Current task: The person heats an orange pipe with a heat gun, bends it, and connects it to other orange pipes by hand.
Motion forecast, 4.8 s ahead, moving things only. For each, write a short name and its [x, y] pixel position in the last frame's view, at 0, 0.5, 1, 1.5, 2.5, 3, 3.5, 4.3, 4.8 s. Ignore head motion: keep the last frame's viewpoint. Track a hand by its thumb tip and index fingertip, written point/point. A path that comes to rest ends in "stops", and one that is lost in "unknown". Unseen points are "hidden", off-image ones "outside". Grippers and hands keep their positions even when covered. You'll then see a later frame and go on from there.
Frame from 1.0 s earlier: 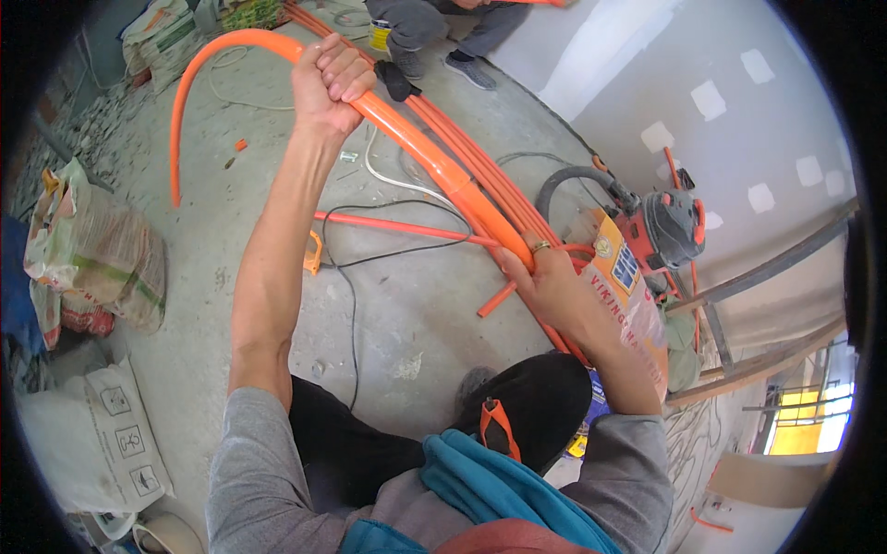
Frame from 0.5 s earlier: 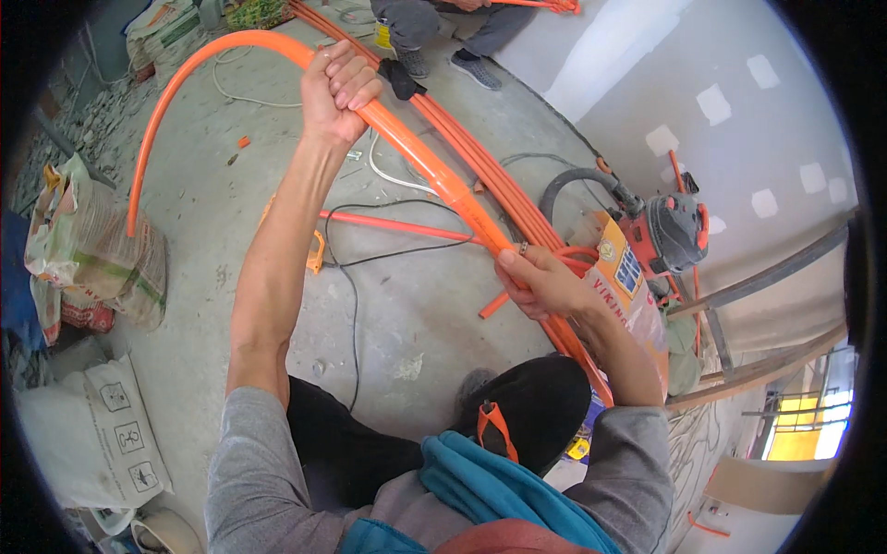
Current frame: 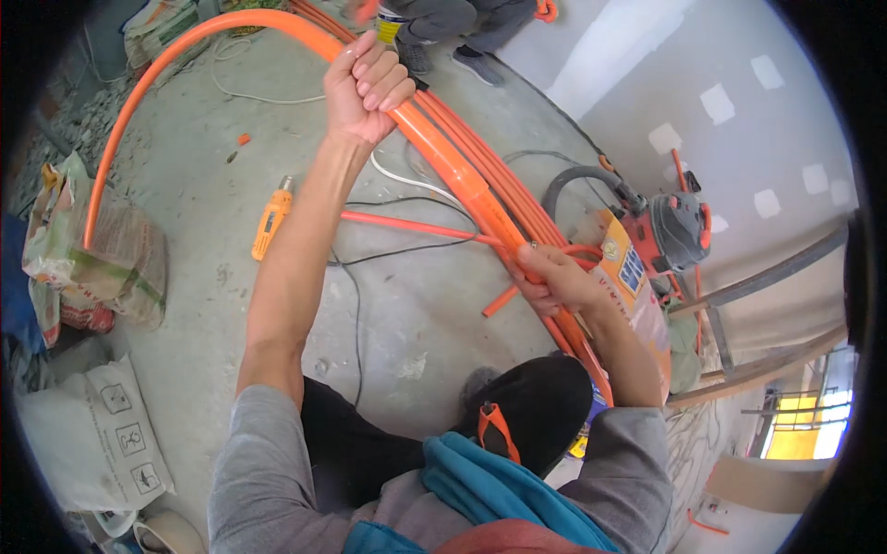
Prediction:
bent orange pipe with flared end: [298, 28] [306, 39] [307, 16] [299, 10] [324, 12] stops
straight orange pipe: [541, 281] [536, 276] [539, 295] [539, 304] [546, 306] [540, 302] [553, 294] [541, 305] [553, 303]
left hand: [362, 34]/[355, 69] [383, 57]/[370, 76] [385, 34]/[365, 56] [383, 30]/[365, 51] [401, 34]/[383, 53] [403, 31]/[383, 53] [400, 35]/[380, 56] [398, 38]/[378, 59] [397, 43]/[379, 61]
right hand: [519, 248]/[528, 280] [498, 247]/[516, 225] [501, 266]/[510, 271] [513, 265]/[518, 286] [535, 267]/[524, 291] [528, 254]/[519, 285] [519, 272]/[532, 262] [526, 273]/[522, 292] [530, 287]/[534, 281]

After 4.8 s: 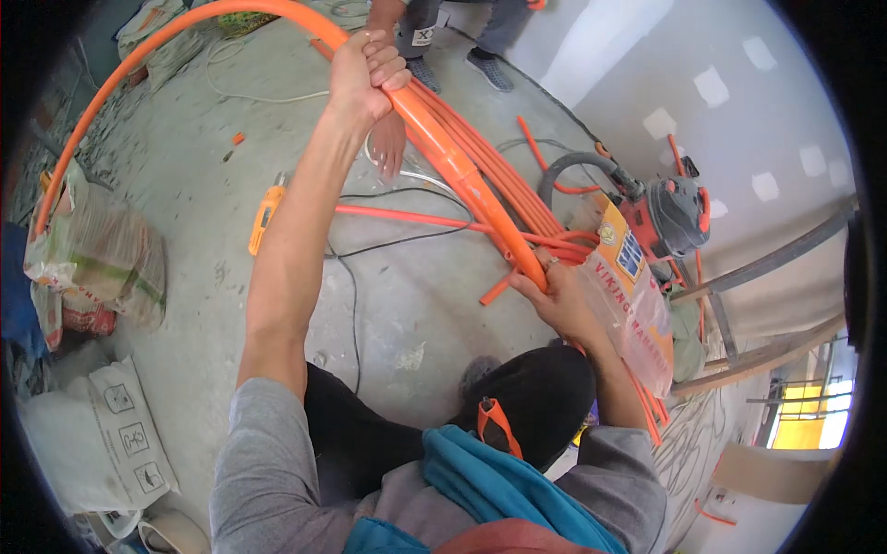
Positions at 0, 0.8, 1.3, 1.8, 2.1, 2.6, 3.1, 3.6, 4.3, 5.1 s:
bent orange pipe with flared end: [301, 14] [312, 29] [317, 34] [316, 48] [321, 36] [335, 44] [355, 32] [346, 35] [340, 35] [269, 85]
straight orange pipe: [545, 287] [538, 294] [555, 302] [550, 297] [542, 294] [581, 295] [604, 299] [575, 308] [551, 317] [673, 294]
left hand: [377, 35]/[359, 54] [379, 44]/[370, 58] [390, 52]/[374, 70] [378, 62]/[367, 77] [385, 56]/[371, 72] [408, 59]/[393, 74] [433, 53]/[418, 66] [411, 49]/[393, 69] [412, 61]/[394, 78] [320, 74]/[309, 91]
right hand: [520, 271]/[525, 266] [529, 282]/[524, 302] [556, 294]/[551, 308] [535, 286]/[540, 290] [534, 289]/[529, 303] [569, 301]/[587, 289] [593, 307]/[611, 289] [575, 316]/[566, 321] [545, 317]/[544, 332] [660, 305]/[671, 300]

